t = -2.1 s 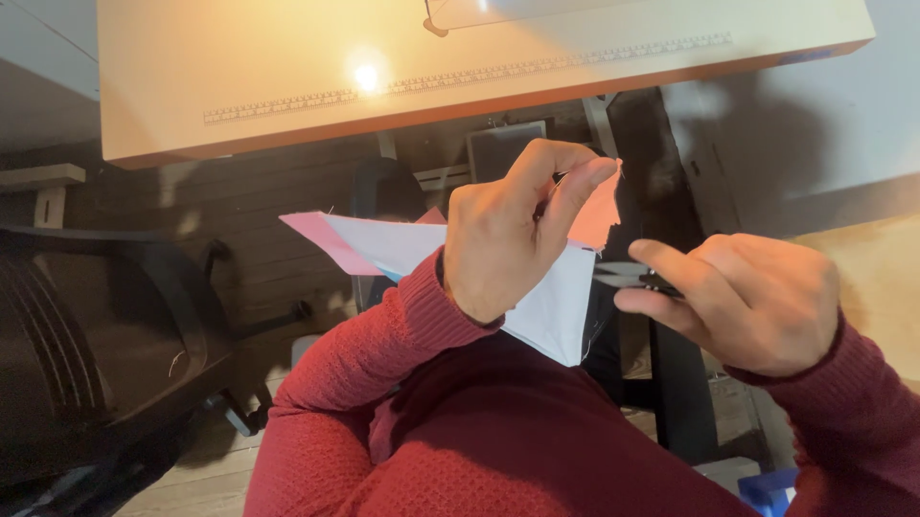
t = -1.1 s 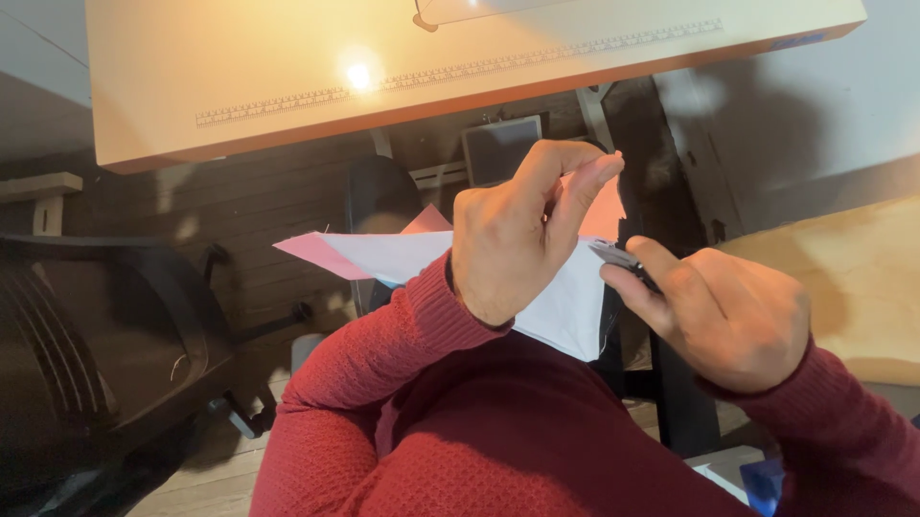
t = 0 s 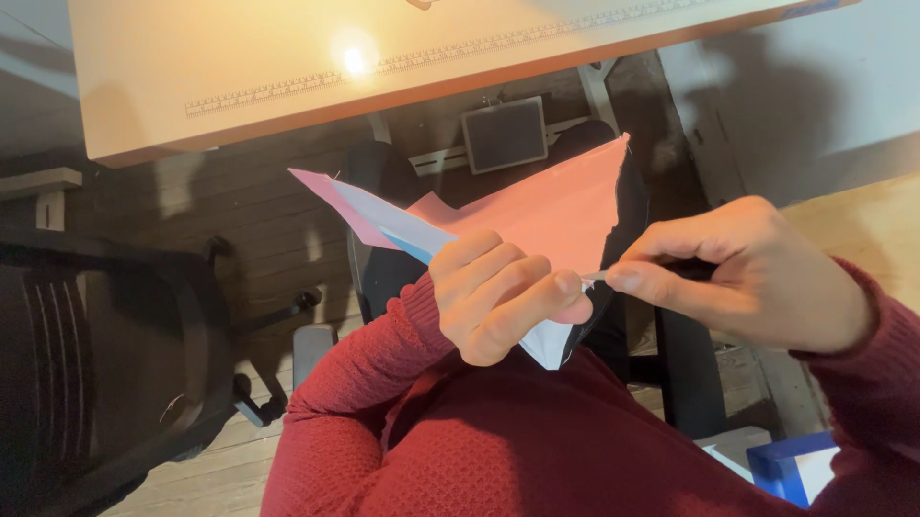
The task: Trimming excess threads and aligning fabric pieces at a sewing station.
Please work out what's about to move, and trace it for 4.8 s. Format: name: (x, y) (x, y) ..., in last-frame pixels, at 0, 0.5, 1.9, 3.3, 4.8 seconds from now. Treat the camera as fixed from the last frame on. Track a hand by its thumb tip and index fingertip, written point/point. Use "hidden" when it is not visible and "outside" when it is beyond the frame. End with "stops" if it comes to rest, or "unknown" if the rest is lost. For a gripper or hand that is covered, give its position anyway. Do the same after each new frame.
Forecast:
pink, blue and black fabric bag: (517, 230) (530, 251) (540, 196) (529, 173) (510, 183)
black thread snips: (607, 276) (636, 196) (623, 124) (563, 217) (629, 186)
left hand: (585, 283)/(557, 264) (547, 154)/(542, 142) (503, 240)/(502, 202) (509, 191)/(510, 185) (514, 194)/(504, 194)
right hand: (634, 278)/(624, 279) (608, 235)/(597, 171) (588, 134)/(603, 146) (553, 219)/(564, 197) (604, 191)/(605, 199)

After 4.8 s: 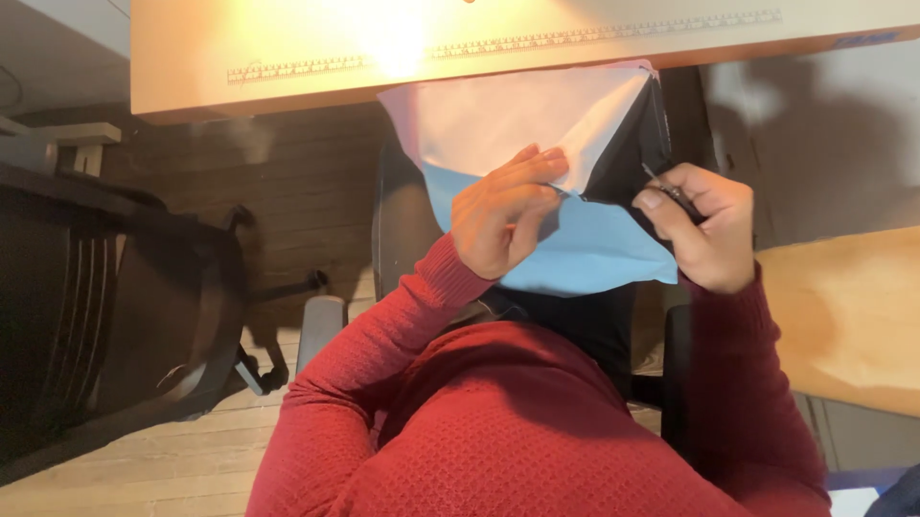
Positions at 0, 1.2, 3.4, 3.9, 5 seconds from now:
pink, blue and black fabric bag: (553, 180) (540, 161) (686, 169) (614, 212) (588, 178)
black thread snips: (673, 194) (587, 240) hidden (496, 126) (480, 188)
left hand: (555, 191)/(547, 190) (550, 225)/(534, 228) (490, 150)/(509, 162) (449, 223)/(401, 174) (432, 172)/(427, 166)
right hand: (646, 196)/(645, 204) (610, 246)/(612, 287) outside (496, 132)/(500, 135) (480, 169)/(471, 195)

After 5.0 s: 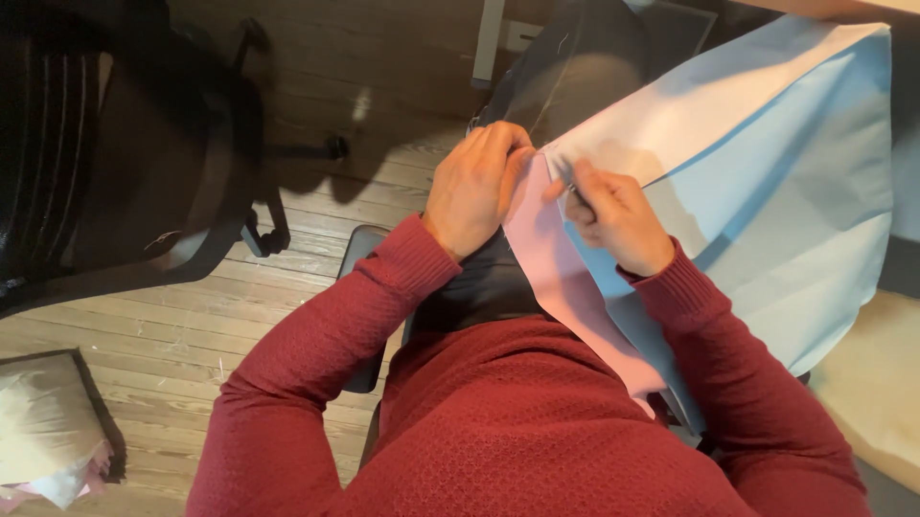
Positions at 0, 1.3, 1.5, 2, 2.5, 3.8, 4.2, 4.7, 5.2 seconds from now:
pink, blue and black fabric bag: (704, 223) (719, 207) (719, 207) (706, 226) (696, 220) (587, 186) (556, 171) (523, 170) (537, 174)
black thread snips: (572, 190) (575, 169) (587, 161) (632, 125) (609, 68) hidden hidden (635, 186) (626, 176)
left hand: (526, 156)/(522, 148) (497, 130)/(494, 125) (479, 125)/(446, 65) (527, 170)/(554, 141) (515, 132)/(522, 130) (495, 82)/(452, 83) (528, 246)/(521, 220) (553, 272)/(533, 275) (493, 195)/(489, 176)
right hand: (582, 168)/(558, 192) (586, 162)/(584, 200) (551, 205)/(591, 169) (634, 149)/(633, 142) (620, 87)/(617, 106) unknown

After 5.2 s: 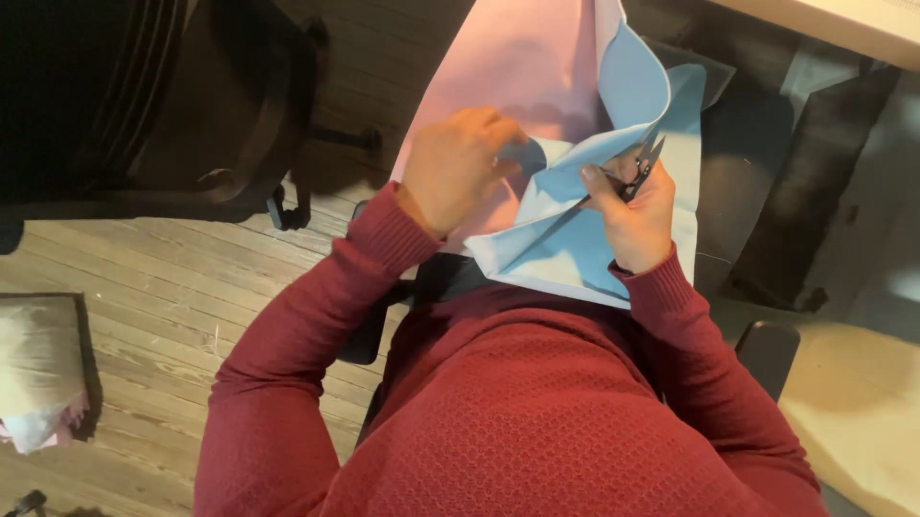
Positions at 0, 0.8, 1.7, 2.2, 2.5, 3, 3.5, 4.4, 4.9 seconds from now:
pink, blue and black fabric bag: (561, 151) (574, 145) (535, 163) (537, 153) (528, 141) (529, 132) (526, 134) (524, 123) (529, 126)
black thread snips: (643, 167) (650, 165) (563, 114) (528, 98) (542, 132) (557, 171) (553, 166) (557, 155) (552, 156)
left hand: (518, 161)/(517, 142) (517, 178)/(523, 163) (535, 179)/(525, 168) (552, 204)/(515, 175) (543, 179)/(527, 164) (531, 178)/(525, 176) (530, 178)/(523, 176) (491, 153)/(474, 137) (529, 160)/(522, 161)
right hand: (587, 173)/(618, 174) (587, 166)/(634, 171) (578, 113)/(556, 107) (543, 102)/(516, 108) (562, 117)/(547, 151) (565, 158)/(580, 195) (574, 166)/(579, 194) (577, 154)/(584, 187) (568, 152)/(577, 189)

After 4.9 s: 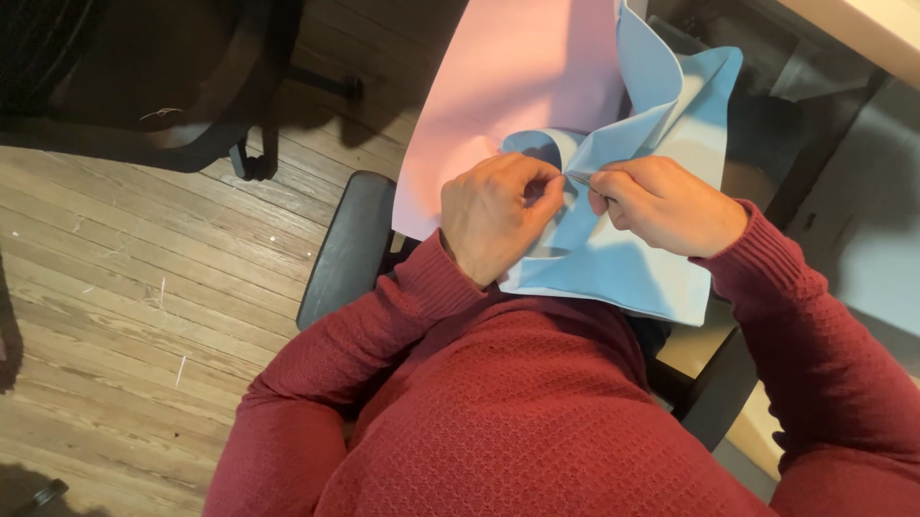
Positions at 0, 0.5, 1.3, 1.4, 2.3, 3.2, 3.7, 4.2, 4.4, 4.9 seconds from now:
pink, blue and black fabric bag: (572, 151) (580, 153) (581, 151) (582, 151) (642, 148) (672, 143) (702, 161) (643, 149) (685, 137) (722, 172)
black thread snips: (586, 180) (581, 183) (578, 181) (576, 181) (835, 235) (794, 245) (818, 298) (755, 280) (835, 301) (919, 339)
left hand: (564, 188)/(554, 186) (561, 193)/(551, 195) (557, 200)/(547, 200) (559, 199)/(546, 200) (490, 156)/(463, 95) (720, 294)/(729, 287) (501, 12)/outside (668, 270)/(694, 269) (659, 233)/(680, 231) (677, 167)/(685, 157)
right hand: (606, 181)/(606, 220) (605, 185)/(604, 218) (602, 186)/(602, 222) (601, 187)/(599, 222) (794, 231)/(794, 248) (759, 247)/(760, 264) (794, 294)/(782, 286) (740, 273)/(745, 268) (817, 272)/(813, 275) (861, 309)/outside

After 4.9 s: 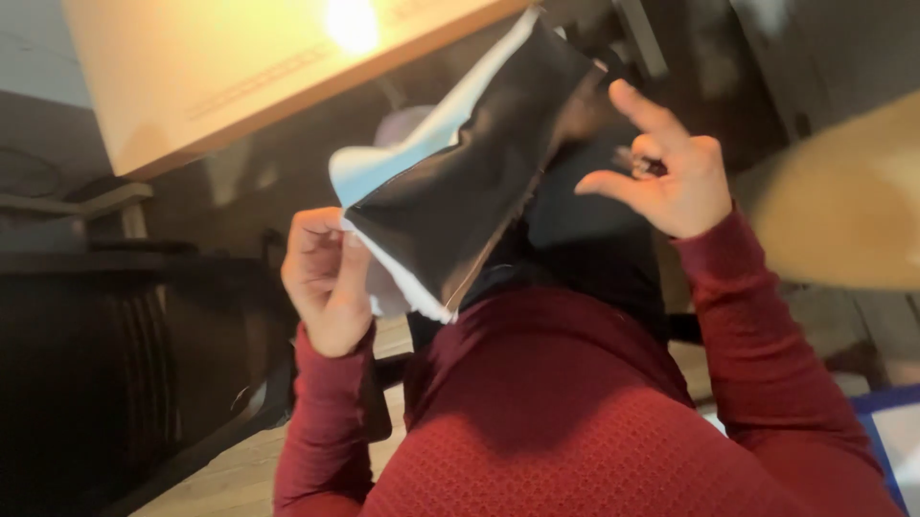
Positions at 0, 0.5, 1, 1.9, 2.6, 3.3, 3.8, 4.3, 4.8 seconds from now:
pink, blue and black fabric bag: (446, 180) (462, 225) (489, 219) (508, 202) (510, 198) (510, 190) (522, 154) (473, 140) (463, 154)
black thread snips: (641, 164) (597, 162) (555, 102) (483, 37) (486, 78) (491, 64) (610, 5) outside (439, 150)
left hand: (349, 226)/(346, 220) (302, 137)/(301, 119) (380, 125)/(375, 112) (470, 93)/(457, 82) (452, 71)/(444, 78) (400, 55)/(407, 61) (359, 194)/(340, 178) (383, 235)/(380, 233) (379, 242)/(379, 247)
right hand: (592, 178)/(617, 107) (551, 156)/(559, 154) (540, 118)/(561, 109) (483, 37)/(484, 53) (490, 83)/(490, 72) (494, 70)/(493, 59) (577, 48)/(615, 39) (585, 17)/(601, 20) (428, 167)/(418, 143)

